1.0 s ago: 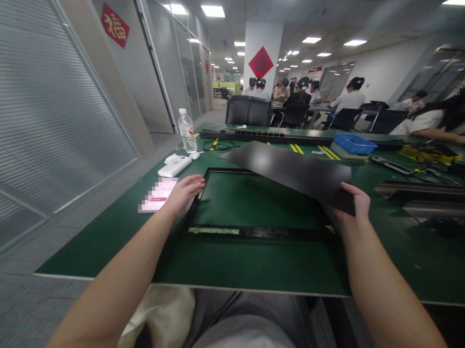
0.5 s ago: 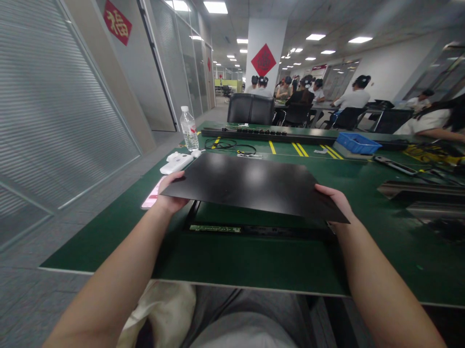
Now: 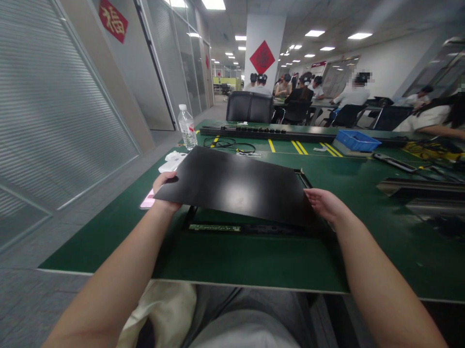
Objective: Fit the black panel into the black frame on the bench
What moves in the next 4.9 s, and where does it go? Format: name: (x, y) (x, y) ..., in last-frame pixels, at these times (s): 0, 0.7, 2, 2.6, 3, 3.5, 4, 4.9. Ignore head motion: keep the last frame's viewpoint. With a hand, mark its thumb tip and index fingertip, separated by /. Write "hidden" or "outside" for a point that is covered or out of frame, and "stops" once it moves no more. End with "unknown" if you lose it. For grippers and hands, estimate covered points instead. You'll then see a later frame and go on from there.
black panel: (240, 187) (245, 186) (246, 185) (245, 186) (247, 187) (247, 188) (248, 188) (252, 189)
left hand: (177, 173)/(182, 167) (188, 177)/(192, 169) (194, 177)/(192, 168) (195, 177)/(192, 169) (198, 180)/(194, 171) (199, 180)/(195, 171) (200, 181)/(196, 172) (204, 183)/(200, 175)
right hand: (304, 193)/(302, 191) (316, 186)/(317, 183) (317, 186)/(315, 184) (317, 186)/(315, 185) (319, 187)/(317, 185) stops

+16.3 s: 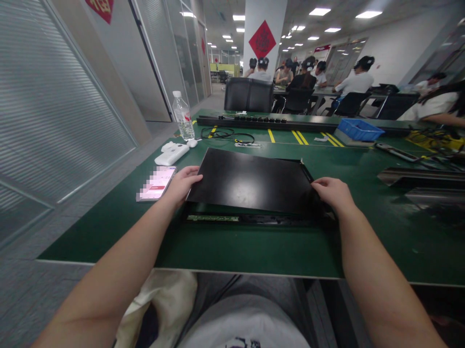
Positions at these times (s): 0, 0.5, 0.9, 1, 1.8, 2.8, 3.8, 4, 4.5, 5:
left hand: (204, 178)/(202, 170) (205, 184)/(202, 177) (207, 188)/(204, 184) (205, 188)/(203, 185) (204, 188)/(203, 184) (203, 188)/(203, 183) (210, 191)/(210, 180) (215, 201)/(219, 188) (205, 214)/(217, 192) (207, 213)/(216, 186)
right hand: (314, 185)/(311, 188) (315, 186)/(313, 187) (315, 185)/(314, 186) (316, 185)/(314, 186) (316, 185)/(314, 187) (316, 185)/(314, 186) (316, 185)/(314, 187) (316, 185)/(314, 187) (303, 189)/(298, 182) (300, 192)/(294, 186)

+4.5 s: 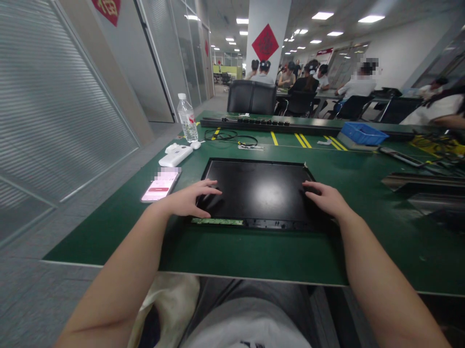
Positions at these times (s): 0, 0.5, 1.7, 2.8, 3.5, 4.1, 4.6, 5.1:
left hand: (208, 216)/(220, 194) (210, 216)/(220, 189) (214, 211)/(221, 193) (200, 191)/(208, 186) (201, 191)/(208, 186) (201, 189)/(200, 185) (199, 183)/(205, 181) (202, 182)/(204, 177)
right hand: (306, 193)/(302, 185) (303, 196)/(297, 189) (303, 196)/(298, 190) (321, 199)/(314, 190) (319, 197)/(312, 191) (318, 193)/(318, 188) stops

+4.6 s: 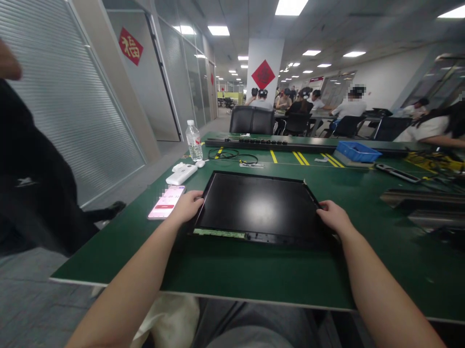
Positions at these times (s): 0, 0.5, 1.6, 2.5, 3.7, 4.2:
black panel: (259, 204) (258, 203) (257, 202) (256, 203) (270, 193) hidden
left hand: (203, 200)/(208, 198) (206, 199)/(207, 194) (213, 195)/(210, 189) (215, 198)/(209, 195) (204, 186)/(206, 184) (205, 200)/(206, 195)

